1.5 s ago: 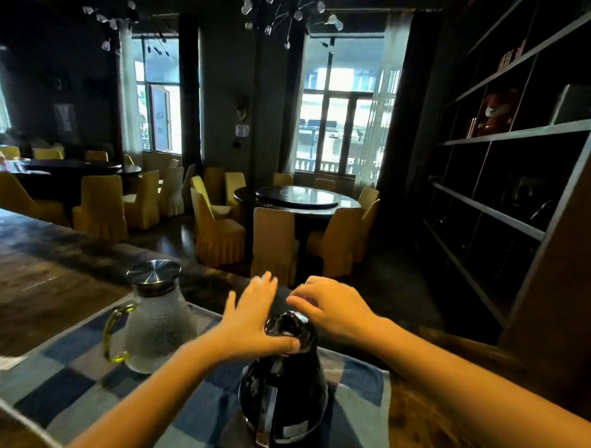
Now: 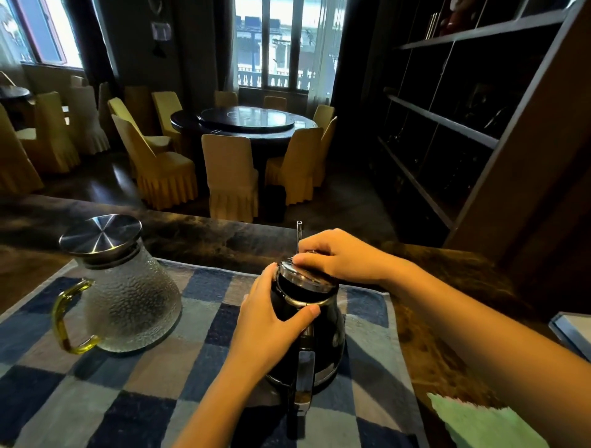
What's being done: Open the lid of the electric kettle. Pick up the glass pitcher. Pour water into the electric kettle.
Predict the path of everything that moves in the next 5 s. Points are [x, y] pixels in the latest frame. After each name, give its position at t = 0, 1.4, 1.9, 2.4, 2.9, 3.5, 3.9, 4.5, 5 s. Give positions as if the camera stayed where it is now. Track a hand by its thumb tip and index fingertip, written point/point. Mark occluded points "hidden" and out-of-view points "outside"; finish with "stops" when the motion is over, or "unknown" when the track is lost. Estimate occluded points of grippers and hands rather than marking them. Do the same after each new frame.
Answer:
round metal kettle lid with black knob: [307, 274] [400, 313] [406, 315] stops
textured glass pitcher with yellow handle: [125, 291] [125, 291] [125, 291] [125, 291] [125, 291] [123, 298] [125, 308] [127, 284] [304, 228]
left hand: [321, 306]/[300, 264] [313, 306]/[301, 279] [307, 302]/[280, 286] [128, 387]/[88, 294] [51, 308]/[30, 273] [111, 320]/[101, 279] [115, 330]/[99, 286] [110, 318]/[94, 264] [325, 261]/[244, 190]
right hand: [293, 253]/[308, 270] [391, 298]/[405, 309] [359, 267]/[357, 248] [193, 289]/[190, 238] [45, 305]/[58, 326] [110, 296]/[85, 332] [128, 302]/[117, 341] [147, 244]/[164, 300] [321, 159]/[352, 195]

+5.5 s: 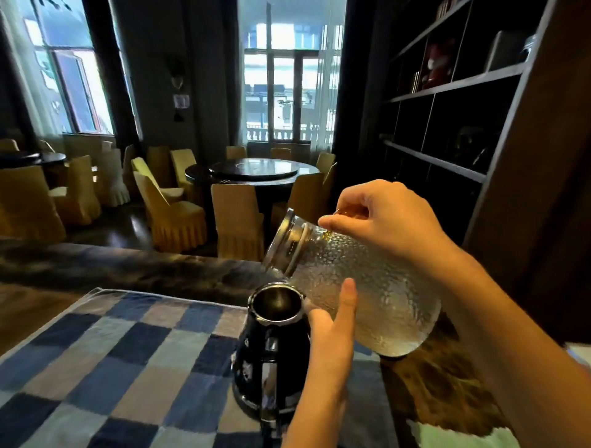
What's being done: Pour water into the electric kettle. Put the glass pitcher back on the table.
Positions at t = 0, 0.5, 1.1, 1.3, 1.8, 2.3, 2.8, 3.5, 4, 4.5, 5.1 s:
textured glass pitcher with yellow handle: [358, 285] [355, 285] [361, 283] [359, 283] [355, 282] [354, 285] [355, 286] [359, 303] [361, 297] [247, 262] [131, 285]
left hand: [357, 276]/[306, 279] [348, 267]/[350, 278] [343, 272]/[347, 282] [339, 273]/[345, 285] [332, 274]/[331, 283] [335, 276]/[334, 278] [332, 275]/[336, 280] [350, 290]/[335, 294] [357, 300]/[325, 270] [214, 262]/[240, 233] [94, 276]/[128, 249]
right hand: [312, 217]/[338, 223] [286, 225]/[320, 217] [278, 242]/[307, 224] [275, 242]/[305, 224] [272, 241]/[299, 225] [274, 246]/[301, 230] [273, 246]/[302, 230] [309, 248]/[340, 250] [360, 238]/[380, 271] [218, 215]/[212, 241] [75, 282]/[64, 282]

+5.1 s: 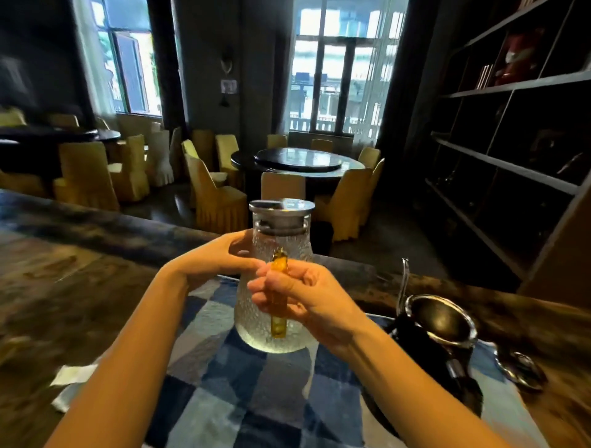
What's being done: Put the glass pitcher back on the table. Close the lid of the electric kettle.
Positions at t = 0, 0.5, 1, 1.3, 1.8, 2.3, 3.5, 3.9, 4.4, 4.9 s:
round metal kettle lid with black knob: [519, 369] [519, 369] [519, 369] [519, 369] [519, 369] [519, 369] [506, 332] [457, 306] [449, 316] [448, 318]
textured glass pitcher with yellow handle: [279, 279] [258, 302] [258, 307] stops
left hand: [270, 269]/[278, 240] [239, 297]/[248, 270] [233, 304]/[240, 273] [218, 314]/[233, 297] [328, 370]/[293, 285] [455, 368]/[401, 292] [462, 352]/[444, 316] [468, 350]/[437, 316] [461, 348]/[439, 321] [440, 324]/[425, 319]
right hand: [265, 276]/[253, 274] [218, 321]/[211, 314] [214, 331]/[205, 331] [223, 337]/[212, 342] [318, 346]/[309, 289] [473, 337]/[463, 288] [497, 352]/[476, 318] [453, 330]/[417, 285] [442, 326]/[407, 290] [451, 331]/[414, 306]

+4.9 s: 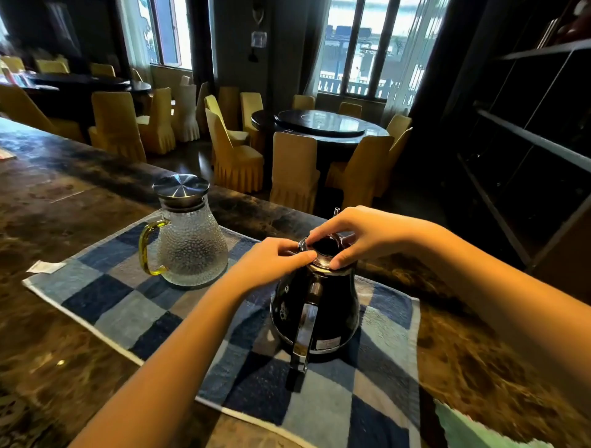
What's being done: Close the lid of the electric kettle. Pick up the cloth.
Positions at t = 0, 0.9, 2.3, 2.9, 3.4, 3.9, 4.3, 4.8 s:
small green cloth: [476, 431] [476, 431] [476, 431] outside [509, 403] [377, 285] [336, 277] [342, 295]
left hand: [316, 256]/[317, 256] [331, 271]/[315, 237] [334, 284]/[315, 249] [356, 237]/[334, 209] [364, 251]/[354, 235] [357, 248]/[354, 234] [359, 246]/[354, 240] [366, 269]/[370, 249]
right hand: [324, 264]/[302, 241] [310, 236]/[310, 225] [343, 231]/[346, 240] outside/[476, 416] [569, 422]/[513, 370] [390, 279]/[390, 259] [362, 258]/[355, 248] [360, 279]/[370, 273]

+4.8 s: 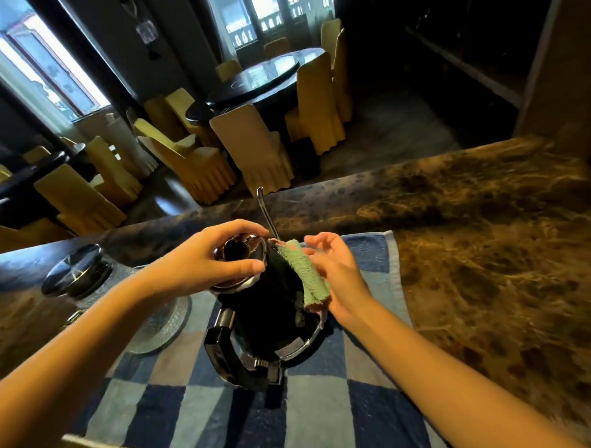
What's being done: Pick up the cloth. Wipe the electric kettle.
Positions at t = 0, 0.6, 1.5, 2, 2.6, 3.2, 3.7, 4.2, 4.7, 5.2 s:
small green cloth: [306, 273] [273, 298] [298, 296] [288, 262] [286, 257] [276, 267] [257, 293] [255, 306] [291, 270] [271, 254]
left hand: [270, 265]/[278, 231] [254, 292]/[280, 228] [252, 282]/[264, 225] [259, 272]/[258, 220] [254, 280]/[254, 210] [254, 280]/[261, 214] [259, 259]/[261, 216] [251, 265]/[264, 219] [252, 266]/[262, 214] [264, 259]/[261, 216]
right hand: [305, 255]/[309, 244] [272, 295]/[268, 256] [308, 276]/[300, 261] [305, 235]/[286, 237] [291, 230]/[280, 249] [277, 235]/[265, 240] [249, 280]/[270, 235] [225, 332]/[266, 264] [297, 239]/[281, 258] [270, 208]/[247, 217]

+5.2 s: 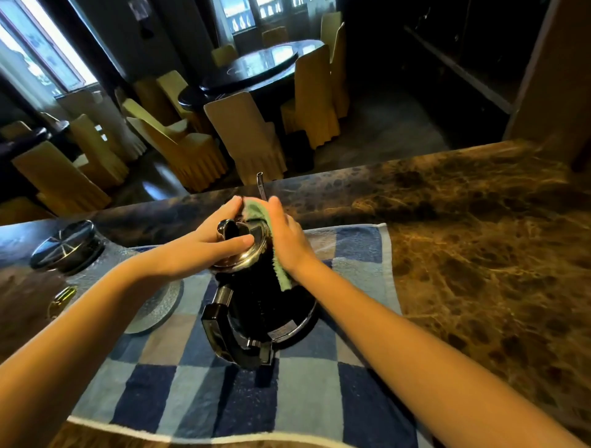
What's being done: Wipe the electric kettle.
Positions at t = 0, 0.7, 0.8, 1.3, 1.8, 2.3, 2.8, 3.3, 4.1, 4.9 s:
small green cloth: [270, 238] [283, 247] [294, 250] [266, 224] [263, 278] [280, 294] [302, 257] [280, 228] [304, 280] [286, 283]
left hand: [264, 241]/[262, 199] [255, 235]/[247, 191] [255, 237]/[249, 194] [257, 257]/[259, 210] [261, 249]/[259, 205] [256, 250]/[256, 201] [260, 247]/[254, 198] [254, 240]/[253, 198] stops
right hand: [271, 192]/[246, 200] [276, 215]/[272, 242] [293, 232]/[288, 256] [271, 217]/[256, 221] [259, 262]/[273, 227] [278, 284]/[286, 251] [310, 259]/[298, 256] [286, 221]/[281, 249] [293, 274]/[296, 247] [267, 249]/[281, 216]

